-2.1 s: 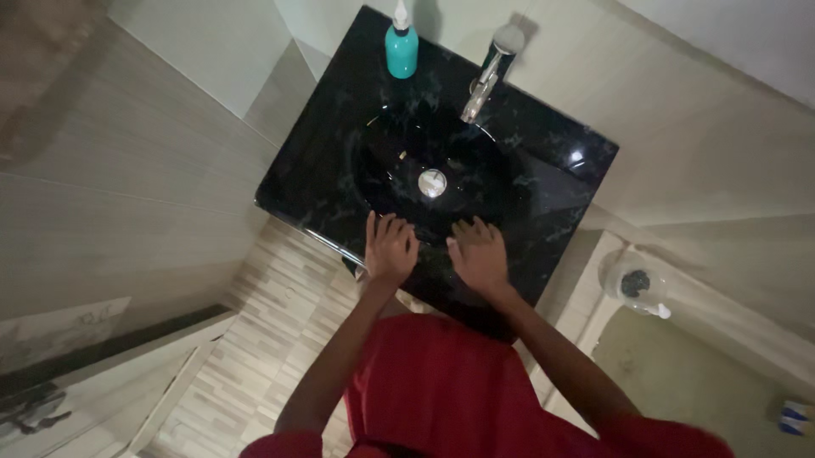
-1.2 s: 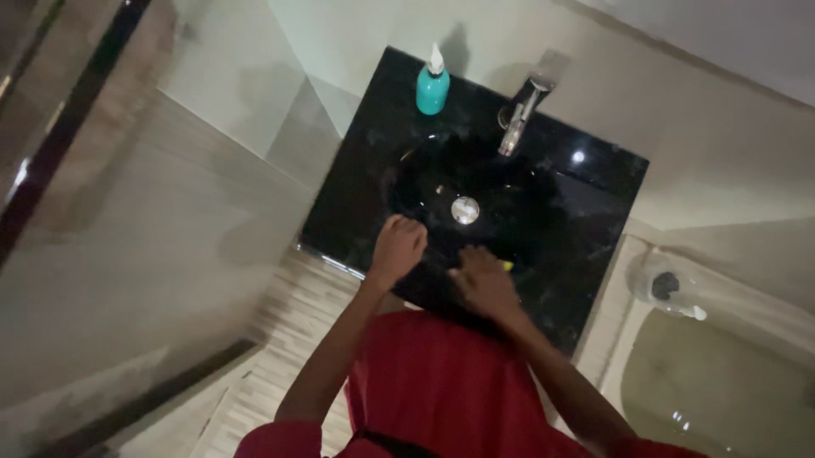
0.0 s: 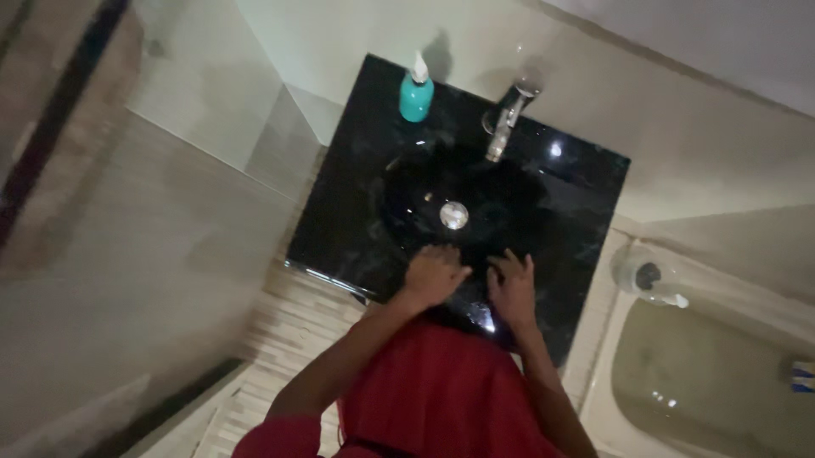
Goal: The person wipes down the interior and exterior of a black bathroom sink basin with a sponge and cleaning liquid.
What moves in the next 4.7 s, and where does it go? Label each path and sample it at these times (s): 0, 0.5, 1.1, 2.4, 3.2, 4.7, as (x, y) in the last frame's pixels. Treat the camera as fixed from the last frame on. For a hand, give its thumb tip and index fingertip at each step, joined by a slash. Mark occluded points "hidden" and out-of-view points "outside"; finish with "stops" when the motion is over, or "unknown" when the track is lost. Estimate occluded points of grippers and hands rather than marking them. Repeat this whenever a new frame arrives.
yellow and green sponge: (443, 254) (483, 283) hidden (437, 250) (419, 239) (465, 280)
left hand: (468, 270)/(454, 260) (494, 292)/(487, 272) (501, 286)/(495, 277) (468, 284)/(465, 271) (442, 253)/(431, 237) (463, 282)/(464, 274)
right hand: (487, 272)/(488, 258) (502, 273)/(499, 262) (508, 275)/(504, 267) (501, 273)/(502, 268) (507, 282)/(507, 269) (509, 280)/(514, 259)

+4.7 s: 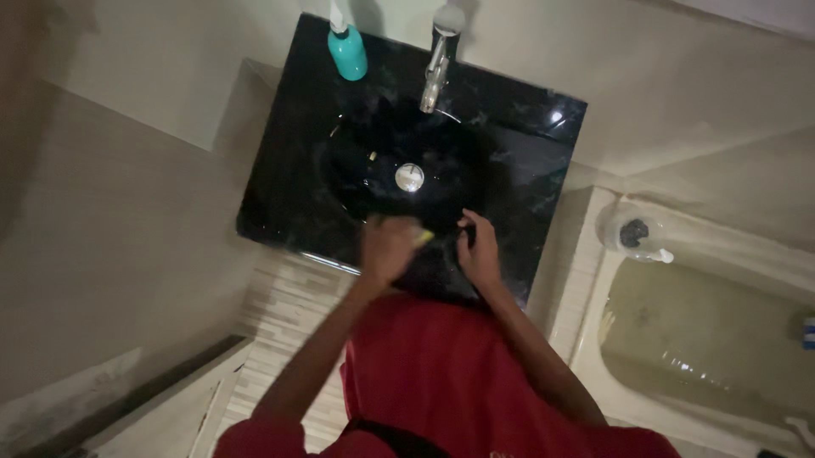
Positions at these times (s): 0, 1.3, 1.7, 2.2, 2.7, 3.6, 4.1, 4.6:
yellow and green sponge: (418, 237) (383, 224) (425, 149) (430, 140) (424, 120) (458, 131) (452, 144) (432, 124)
left hand: (415, 238)/(416, 230) (350, 205)/(353, 190) (431, 54)/(443, 69) (368, 146)/(372, 146) (371, 202)/(374, 192) (460, 134)/(460, 128) (433, 140)/(440, 133) (413, 121)/(424, 125)
right hand: (463, 233)/(466, 211) (379, 236)/(378, 220) (440, 139)/(423, 132) (447, 115)/(433, 115) (424, 118)/(429, 98) (477, 137)/(480, 126) (468, 126)/(451, 124) (461, 113)/(444, 110)

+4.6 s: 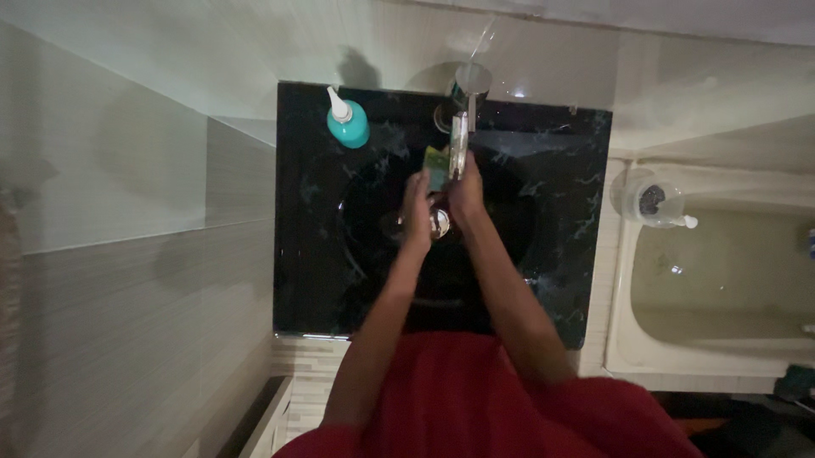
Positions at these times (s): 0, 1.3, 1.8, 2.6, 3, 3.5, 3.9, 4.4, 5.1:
yellow and green sponge: (438, 168) (446, 160) (440, 162) (437, 174) (456, 173) (448, 181) (455, 171) (441, 166) (450, 179)
left hand: (420, 174)/(429, 169) (438, 132)/(488, 132) (436, 135)/(483, 134) (434, 146)/(473, 144) (440, 138)/(474, 140) (431, 177)/(428, 157) (473, 202)/(460, 172) (439, 180)/(436, 167) (417, 170)/(450, 161)
right hand: (467, 151)/(447, 150) (439, 193)/(439, 169) (438, 195)/(439, 175) (442, 197)/(441, 174) (475, 176)/(467, 164) (467, 169)/(438, 160) (468, 172)/(439, 153) (450, 175)/(444, 158) (468, 198)/(461, 185)

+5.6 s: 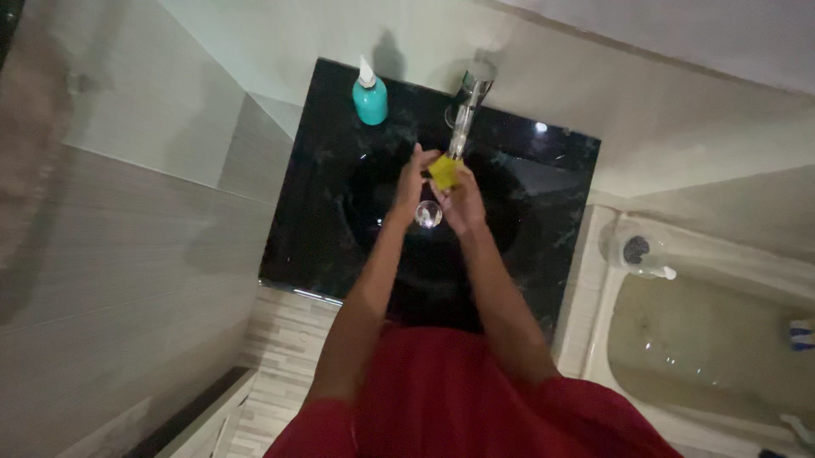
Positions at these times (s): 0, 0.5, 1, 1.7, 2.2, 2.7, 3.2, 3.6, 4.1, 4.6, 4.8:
yellow and green sponge: (444, 170) (447, 177) (428, 211) (403, 257) (427, 275) (494, 256) (528, 241) (459, 164) (512, 235) (521, 228) (505, 230)
left hand: (416, 148)/(438, 152) (475, 96)/(469, 59) (478, 149)/(475, 114) (383, 240)/(380, 236) (382, 241)/(379, 239) (396, 247)/(390, 245) (436, 263)/(428, 266) stops
right hand: (459, 169)/(449, 157) (467, 160)/(445, 150) (474, 154)/(448, 134) (402, 272)/(398, 256) (419, 292)/(422, 270) (480, 279)/(479, 258) (513, 276)/(508, 244) (452, 198)/(443, 170) (499, 260)/(499, 247) (505, 251)/(504, 232) (482, 251)/(485, 233)

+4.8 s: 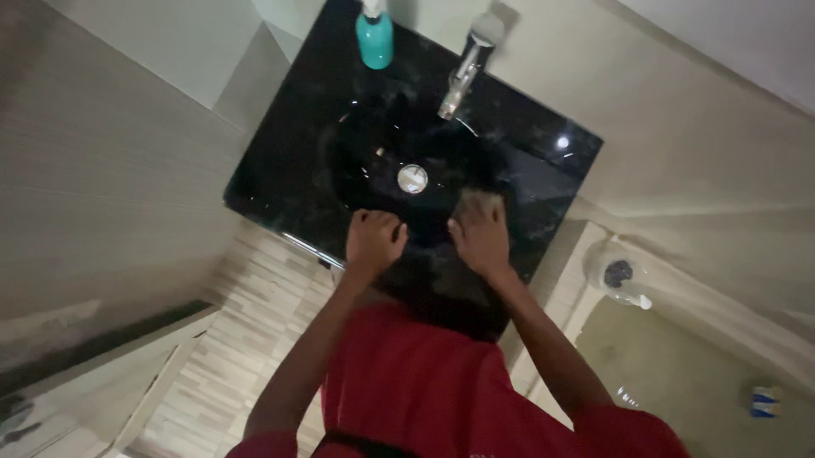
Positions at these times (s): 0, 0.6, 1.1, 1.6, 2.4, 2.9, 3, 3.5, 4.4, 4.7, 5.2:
yellow and green sponge: (479, 206) (343, 114) (360, 106) (357, 95) (390, 222) (349, 217) (399, 220) (350, 191) (354, 211) (336, 201) (392, 228)
left hand: (402, 228)/(396, 227) (290, 156)/(283, 134) (297, 156)/(282, 132) (297, 154)/(285, 133) (298, 161)/(285, 142) (296, 163)/(282, 138) (295, 163)/(282, 138) (295, 164)/(279, 140) (293, 161)/(278, 136) (294, 159)/(279, 134) (346, 217)/(330, 198)
right hand: (451, 222)/(459, 206) (320, 136)/(335, 107) (344, 130)/(358, 109) (348, 119)/(358, 95) (378, 233)/(382, 231) (340, 223)/(352, 217) (381, 222)/(391, 218) (330, 197)/(344, 187) (333, 214)/(348, 211) (311, 215)/(333, 203) (378, 247)/(387, 228)

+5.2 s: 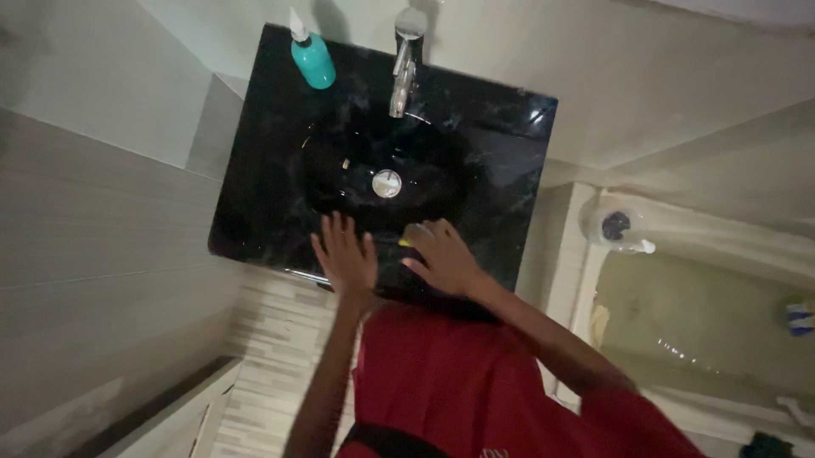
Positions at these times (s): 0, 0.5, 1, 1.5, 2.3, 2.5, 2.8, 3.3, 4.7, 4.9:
yellow and green sponge: (415, 237) (419, 234) (398, 229) (414, 224) (448, 191) (415, 221) (425, 199) (396, 209) (323, 204) (322, 214)
left hand: (368, 235)/(348, 219) (367, 235)/(360, 227) (370, 230)/(365, 224) (367, 231)/(361, 223) (361, 229)/(357, 221) (362, 229)/(357, 221) (361, 230)/(356, 223) (359, 228)/(353, 220) (296, 216)/(292, 199) (295, 218)/(290, 198)
right hand: (407, 257)/(409, 237) (413, 255)/(412, 232) (388, 246)/(389, 224) (402, 237)/(407, 232) (423, 208)/(434, 187) (398, 235)/(405, 223) (403, 211)/(410, 191) (380, 221)/(390, 217) (311, 209)/(326, 195) (320, 216)/(335, 208)

